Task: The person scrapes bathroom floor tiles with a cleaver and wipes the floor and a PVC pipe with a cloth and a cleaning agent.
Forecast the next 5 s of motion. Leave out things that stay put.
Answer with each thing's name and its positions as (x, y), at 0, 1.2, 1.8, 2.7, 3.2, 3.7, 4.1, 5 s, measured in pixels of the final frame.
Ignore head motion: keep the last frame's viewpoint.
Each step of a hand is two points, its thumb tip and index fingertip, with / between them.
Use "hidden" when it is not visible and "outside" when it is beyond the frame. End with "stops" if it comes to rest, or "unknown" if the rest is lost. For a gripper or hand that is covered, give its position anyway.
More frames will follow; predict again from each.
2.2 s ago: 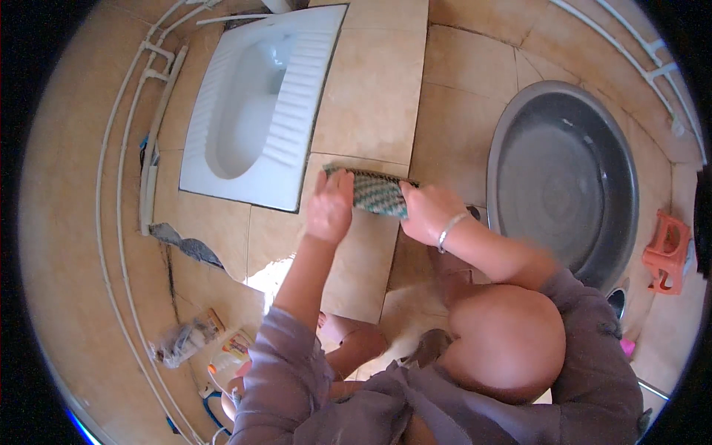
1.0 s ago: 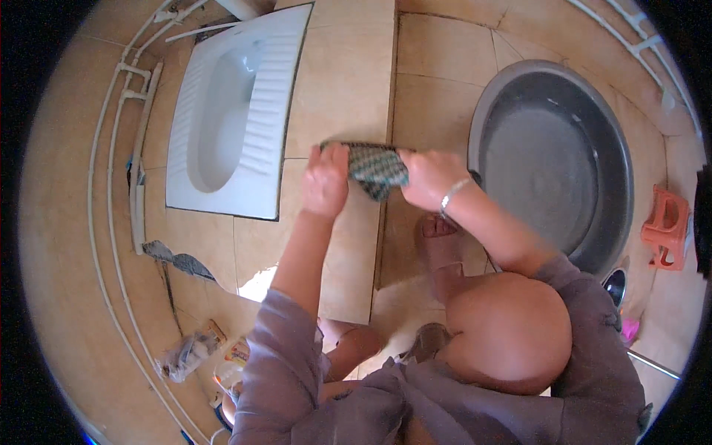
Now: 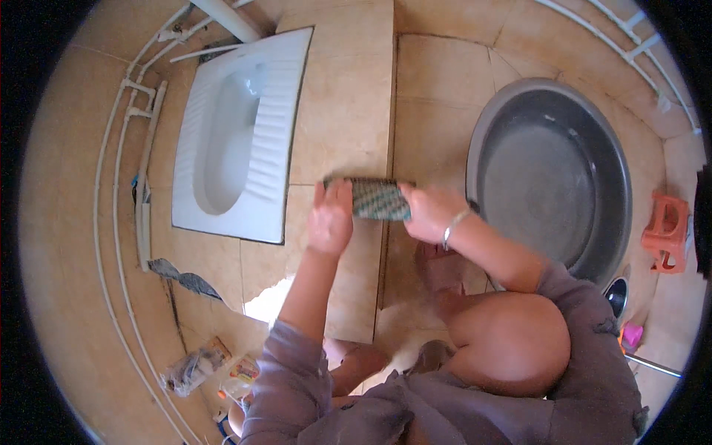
black speckled cleaver: (387, 185) (387, 165) (378, 146) (377, 149) (383, 151) (383, 184) (375, 171) (373, 208)
green striped cloth: (377, 201) (375, 180) (366, 159) (361, 167) (369, 171) (376, 204) (365, 189) (365, 228)
left hand: (341, 198)/(348, 182) (339, 173)/(345, 165) (333, 159)/(338, 153) (325, 164)/(332, 152) (331, 166)/(338, 151) (340, 195)/(346, 180) (333, 188)/(338, 173) (325, 221)/(336, 204)
right hand: (413, 211)/(408, 193) (410, 189)/(410, 180) (406, 174)/(402, 164) (396, 179)/(389, 157) (403, 179)/(397, 161) (411, 216)/(402, 184) (405, 201)/(399, 177) (398, 239)/(392, 208)

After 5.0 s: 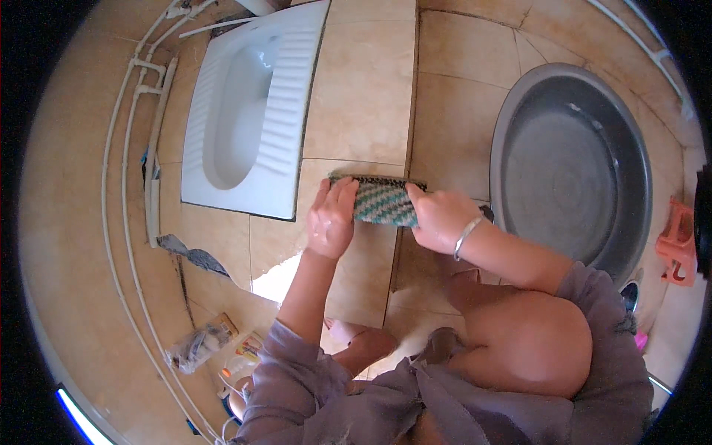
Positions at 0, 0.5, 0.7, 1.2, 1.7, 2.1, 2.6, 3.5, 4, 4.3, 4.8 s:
black speckled cleaver: (392, 184) (390, 182) (379, 171) (375, 187) (378, 181) (374, 171) (365, 177) (360, 170) (370, 186) (363, 187) (317, 239)
green striped cloth: (383, 205) (377, 200) (364, 190) (362, 208) (368, 200) (364, 191) (353, 196) (346, 188) (359, 206) (353, 209) (325, 277)
left hand: (341, 196)/(352, 179) (337, 199)/(348, 181) (329, 191)/(340, 179) (326, 198)/(336, 185) (329, 199)/(338, 184) (324, 192)/(335, 177) (314, 195)/(325, 179) (310, 194)/(321, 178) (318, 203)/(330, 186) (312, 215)/(322, 196) (323, 298)/(307, 275)
right hand: (417, 218)/(411, 185) (414, 222)/(409, 194) (405, 212)/(400, 184) (401, 219)/(400, 198) (407, 217)/(398, 187) (404, 205)/(398, 182) (394, 204)/(392, 189) (386, 204)/(381, 179) (397, 217)/(391, 192) (391, 224)/(385, 198) (347, 267)/(339, 251)

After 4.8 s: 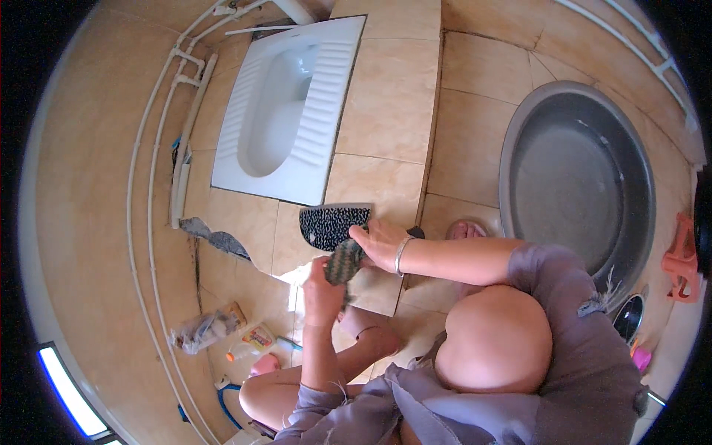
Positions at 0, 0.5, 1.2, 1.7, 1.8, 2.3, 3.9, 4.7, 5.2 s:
black speckled cleaver: (340, 226) (335, 228) (316, 238) stops
green striped cloth: (344, 263) (379, 191) (483, 69) (537, 191) (542, 194) (528, 209) (418, 45) (401, 10) (409, 66)
left hand: (340, 281)/(327, 259) (345, 241)/(341, 220) (350, 239)/(343, 218) (489, 244)/(495, 225) (498, 243)/(505, 225) (517, 178)/(531, 182) (401, 122)/(385, 96) (406, 117)/(377, 95) (387, 123)/(380, 107)
right hand: (365, 254)/(360, 240) (382, 188)/(379, 171) (484, 70)/(488, 64) (531, 205)/(540, 196) (530, 207)/(539, 201) (532, 197)/(535, 191) (407, 58)/(402, 45) (389, 10)/(387, 3) (399, 80)/(390, 65)

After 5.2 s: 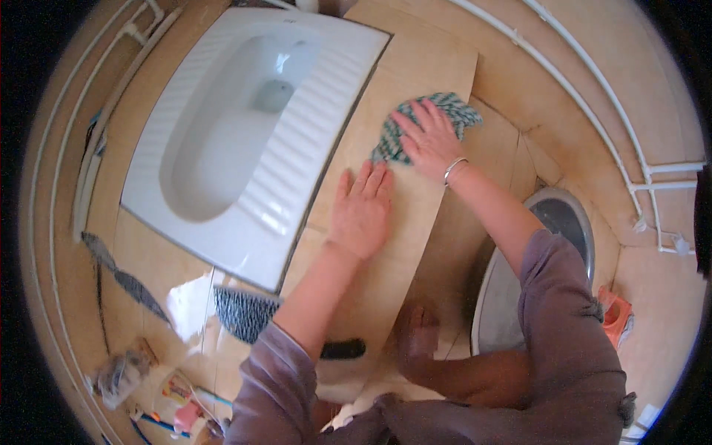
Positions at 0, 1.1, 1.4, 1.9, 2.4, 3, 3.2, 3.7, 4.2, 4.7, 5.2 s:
black speckled cleaver: (256, 317) (203, 342) (307, 246) (366, 216) stops
green striped cloth: (423, 126) (288, 339) (307, 351) (293, 346) (256, 327) (177, 256) (206, 283) (314, 347) (379, 333) (499, 292) (482, 294)
left hand: (383, 198)/(378, 172) (222, 365)/(196, 342) (323, 275)/(282, 246) (376, 234)/(344, 213) (252, 316)/(230, 297) (168, 243)/(151, 233) (205, 272)/(182, 260) (339, 356)/(316, 334) (357, 305)/(364, 295) (484, 318)/(479, 292) (493, 316)/(487, 298)
right hand: (404, 139)/(400, 114) (290, 371)/(271, 355) (315, 384)/(296, 368) (295, 378)/(275, 356) (256, 314)/(242, 288) (280, 321)/(270, 308) (284, 313)/(276, 299) (306, 321)/(300, 311) (348, 320)/(359, 313) (515, 294)/(516, 292) (484, 302)/(492, 295)

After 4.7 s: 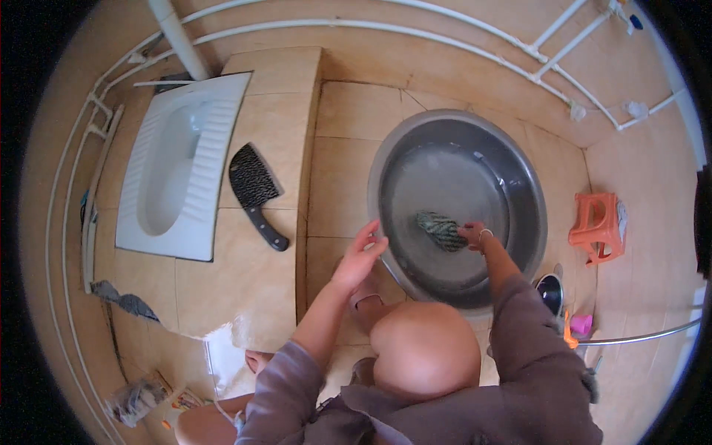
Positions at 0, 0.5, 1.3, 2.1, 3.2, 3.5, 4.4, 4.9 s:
green striped cloth: (442, 231) (430, 242) (426, 242) (423, 261) (382, 255) (285, 254) (160, 253) (130, 257)
left hand: (387, 239)/(381, 222) (404, 238)/(401, 229) (432, 216)/(437, 232) (424, 273)/(423, 263) (375, 260)/(372, 252) (269, 258)/(264, 242) (163, 262)/(156, 255) (135, 265)/(124, 259)
right hand: (457, 226)/(462, 225) (434, 247)/(443, 239) (434, 214)/(432, 217) (421, 252)/(411, 234) (373, 272)/(369, 248) (368, 253)/(366, 239) (276, 164)/(264, 141) (296, 171)/(299, 157)

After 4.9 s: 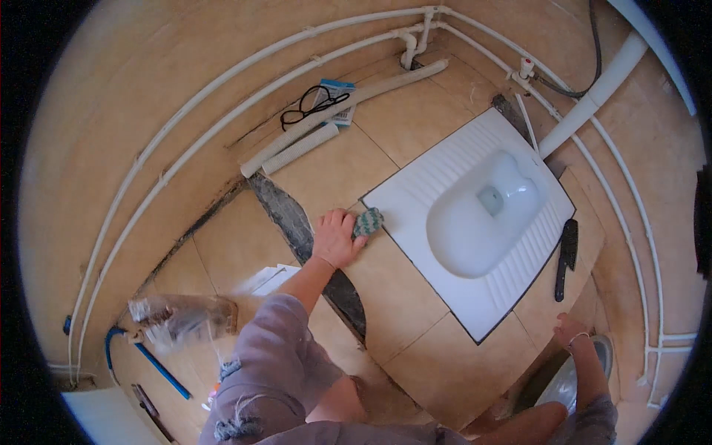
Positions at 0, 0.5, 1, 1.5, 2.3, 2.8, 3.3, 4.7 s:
green striped cloth: (366, 224) (368, 224) (370, 224) (367, 222) (369, 219) (437, 129) (418, 115) (437, 126)
white corrugated hose and short PVC pipe: (329, 115) (329, 115) (329, 115) (329, 115) (329, 115) (329, 115) (353, 128) (338, 81)
black cord and blue-white plastic packet: (325, 105) (325, 105) (325, 105) (325, 105) (325, 105) (325, 105) (325, 105) (345, 155)
left hand: (365, 238)/(354, 217) (369, 242)/(358, 220) (370, 244)/(359, 223) (364, 242)/(352, 219) (361, 243)/(350, 222) (338, 170)/(327, 147) (333, 187)/(312, 162) (321, 199)/(302, 181)
right hand: (554, 328)/(559, 317) (577, 364)/(573, 375) (556, 396)/(552, 402) (454, 359)/(459, 356) (404, 213)/(403, 213) (426, 142)/(435, 131) (409, 122)/(420, 118) (356, 166)/(358, 156)

